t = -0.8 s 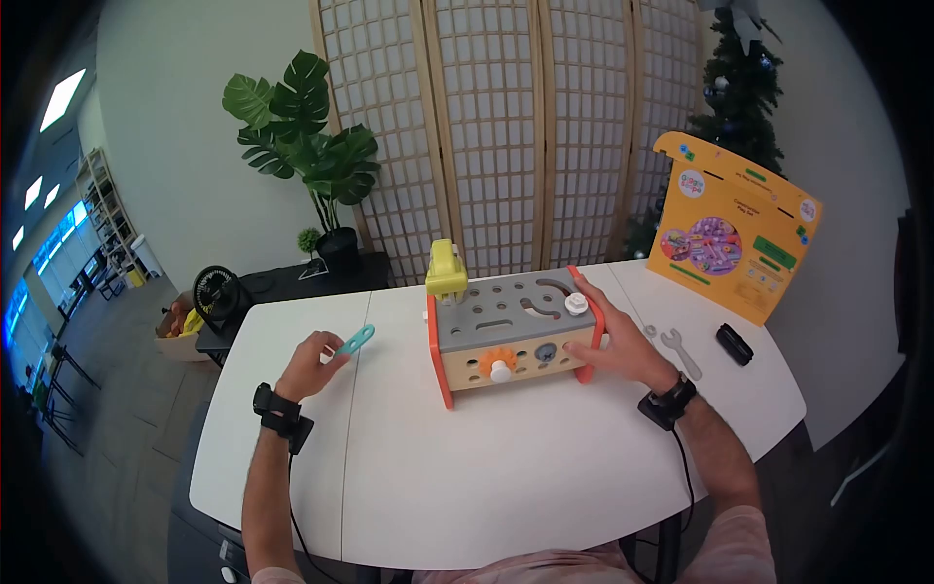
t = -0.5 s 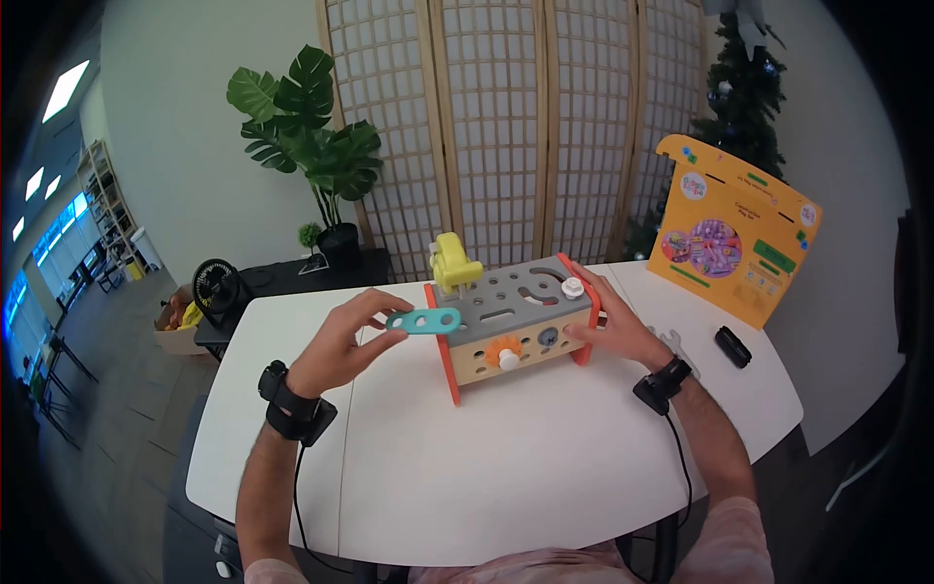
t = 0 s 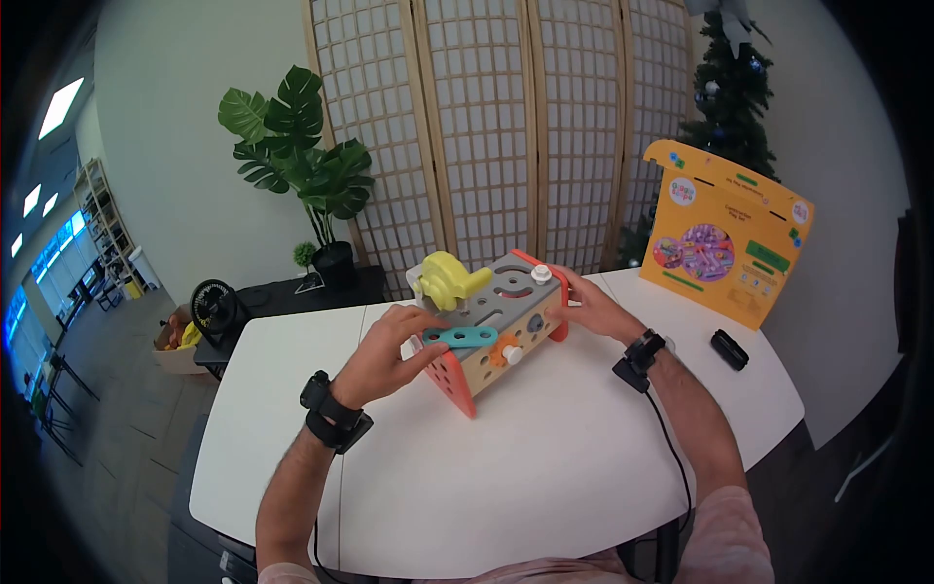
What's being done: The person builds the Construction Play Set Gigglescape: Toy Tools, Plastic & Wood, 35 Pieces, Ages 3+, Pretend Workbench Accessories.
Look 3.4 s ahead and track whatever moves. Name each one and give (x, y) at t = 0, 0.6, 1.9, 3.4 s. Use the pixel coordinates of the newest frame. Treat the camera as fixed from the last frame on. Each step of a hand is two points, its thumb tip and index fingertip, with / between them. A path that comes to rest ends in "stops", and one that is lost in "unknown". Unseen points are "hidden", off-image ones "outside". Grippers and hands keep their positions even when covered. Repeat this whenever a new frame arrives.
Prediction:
left hand: (446, 348)/(447, 325) (449, 349)/(449, 324) (413, 411)/(410, 407) (402, 458)/(379, 439)
right hand: (547, 310)/(544, 266) (539, 303)/(536, 266) (592, 303)/(587, 299) (647, 338)/(629, 332)

